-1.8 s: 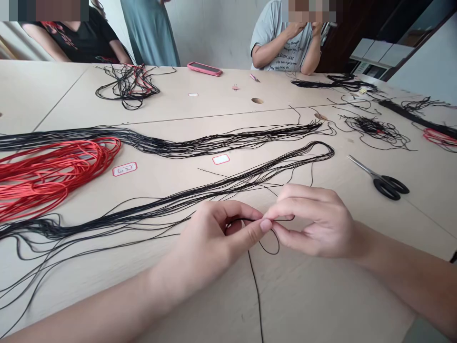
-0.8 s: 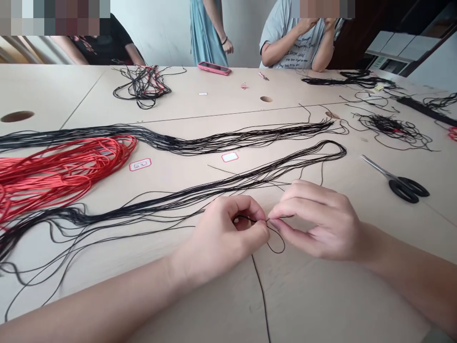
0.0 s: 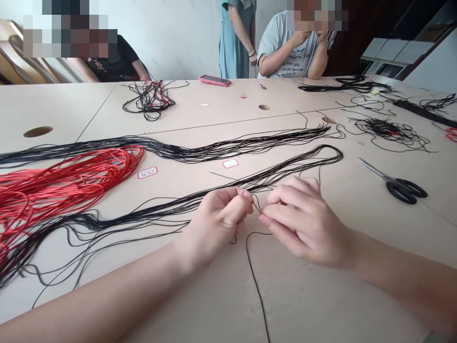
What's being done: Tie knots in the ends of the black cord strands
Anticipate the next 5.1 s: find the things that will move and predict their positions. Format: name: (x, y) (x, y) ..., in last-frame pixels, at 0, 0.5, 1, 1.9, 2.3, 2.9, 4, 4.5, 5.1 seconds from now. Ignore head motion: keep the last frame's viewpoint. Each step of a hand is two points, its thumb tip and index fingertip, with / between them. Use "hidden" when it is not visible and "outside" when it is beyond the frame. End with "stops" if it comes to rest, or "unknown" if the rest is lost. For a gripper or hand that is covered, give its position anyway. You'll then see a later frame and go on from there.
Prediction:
single black cord strand: (258, 206) (263, 206) (264, 207) (263, 206) (264, 209) (271, 211) (267, 214) (264, 217) (257, 205)
left hand: (251, 196)/(250, 213) (269, 203)/(263, 212) (265, 203)/(262, 214) (264, 207)/(260, 218) (264, 209)/(260, 218) (270, 213)/(262, 218) (261, 219)/(260, 225) (262, 227)/(262, 236) (259, 202)/(255, 214)
right hand: (267, 216)/(273, 225) (270, 210)/(258, 195) (274, 209)/(267, 211) (270, 210)/(267, 211) (273, 212)/(269, 214) (273, 214)/(269, 217) (276, 216)/(273, 222) (274, 217)/(274, 222) (264, 216)/(267, 216)

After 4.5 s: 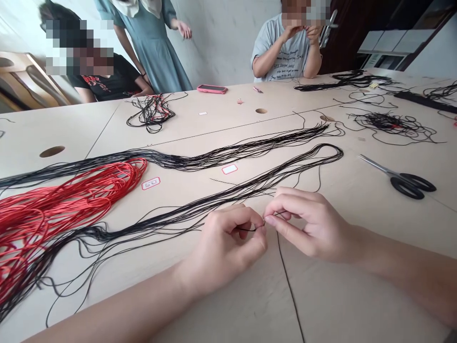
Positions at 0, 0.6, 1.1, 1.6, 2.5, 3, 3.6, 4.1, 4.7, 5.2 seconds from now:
single black cord strand: (264, 222) (257, 210) (259, 213) (267, 220) (266, 222) (266, 220) (268, 228) (273, 206) (271, 219) (271, 235)
left hand: (263, 231)/(263, 240) (258, 207)/(255, 219) (258, 204)/(254, 218) (267, 219)/(266, 231) (264, 227)/(266, 235) (263, 222)/(266, 227) (260, 232)/(262, 236) (249, 195)/(254, 193) (272, 253)/(281, 224) (264, 238)/(266, 246)
right hand: (274, 221)/(274, 227) (264, 221)/(268, 221) (267, 225)/(275, 231) (275, 224)/(273, 222) (278, 222)/(274, 230) (269, 228)/(274, 237) (278, 233)/(288, 241) (282, 209)/(293, 220) (277, 223)/(287, 236) (272, 242)/(287, 251)

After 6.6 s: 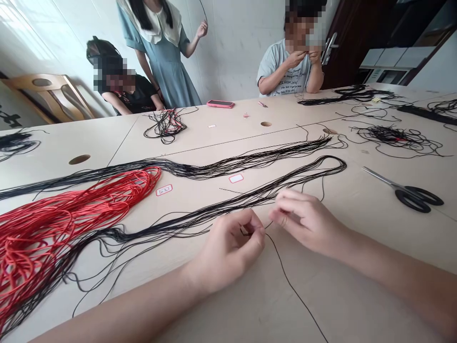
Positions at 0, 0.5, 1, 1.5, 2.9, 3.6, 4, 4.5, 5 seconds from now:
single black cord strand: (266, 232) (264, 228) (268, 227) (268, 218) (266, 219) (269, 227) (269, 231) stops
left hand: (263, 232)/(261, 244) (264, 225)/(261, 238) (260, 227)/(260, 240) (257, 222)/(253, 236) (263, 215)/(257, 226) (268, 228)/(268, 237) (270, 229)/(266, 240) stops
right hand: (271, 214)/(290, 221) (265, 234)/(279, 251) (278, 236)/(305, 243) (326, 166)/(339, 181) (300, 232)/(305, 239) (274, 223)/(274, 227) (273, 227)/(275, 231) (273, 220)/(272, 223) (292, 218)/(286, 212)

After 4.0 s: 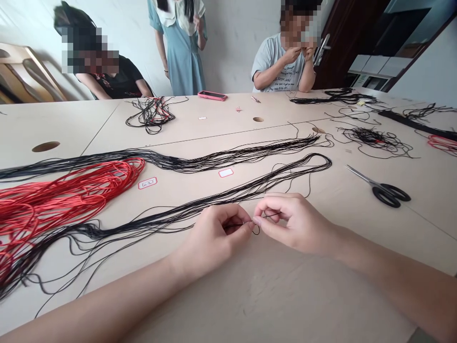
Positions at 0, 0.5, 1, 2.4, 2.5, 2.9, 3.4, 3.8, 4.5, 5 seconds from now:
single black cord strand: (256, 227) (254, 228) (255, 227) (251, 224) (250, 226) (249, 220) (249, 213) (251, 219) (249, 212) (247, 211)
left hand: (257, 224)/(253, 235) (256, 228)/(253, 239) (256, 226)/(252, 237) (250, 225)/(248, 236) (250, 226)/(248, 237) (251, 221)/(248, 229) (248, 209)/(245, 222) (248, 215)/(245, 227) (247, 208)/(244, 222) (246, 206)/(244, 219)
right hand: (261, 222)/(262, 226) (260, 215)/(259, 219) (279, 213)/(273, 207) (334, 167)/(335, 173) (326, 162)/(330, 170) (309, 167)/(316, 169) (277, 225)/(281, 226) (331, 233)/(325, 228) (273, 213)/(270, 207) (332, 186)/(333, 190)

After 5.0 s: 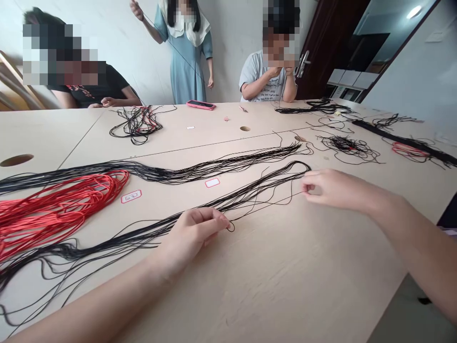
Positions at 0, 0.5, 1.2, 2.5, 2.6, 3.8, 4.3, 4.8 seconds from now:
left hand: (230, 218)/(229, 231) (229, 217)/(229, 232) (231, 218)/(229, 231) (232, 217)/(232, 228) (233, 221)/(232, 230) (232, 219)/(229, 230) (225, 209)/(221, 217) (217, 208)/(213, 214)
right hand: (310, 195)/(311, 198) (332, 191)/(342, 190) (250, 265)/(251, 268) (242, 226)/(241, 229) (240, 227)/(240, 230) (251, 229)/(259, 249) outside unknown

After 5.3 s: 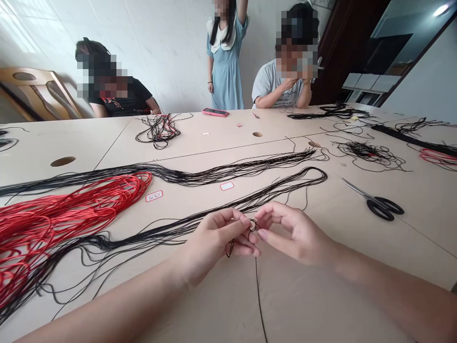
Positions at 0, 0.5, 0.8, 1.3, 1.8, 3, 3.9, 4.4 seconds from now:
single black cord strand: (253, 226) (262, 248) (263, 257) (255, 237) (251, 237) (257, 234) (259, 239) (257, 241)
left hand: (252, 219)/(250, 229) (267, 243)/(262, 252) (267, 255)/(261, 264) (260, 239)/(257, 248) (254, 225)/(251, 238) (258, 233)/(254, 242) (261, 240)/(260, 245) (262, 241)/(260, 251)
right hand: (262, 233)/(257, 223) (269, 232)/(267, 236) (270, 232)/(268, 236) (272, 219)/(275, 215) (257, 242)/(265, 251) (267, 237)/(264, 239) stops

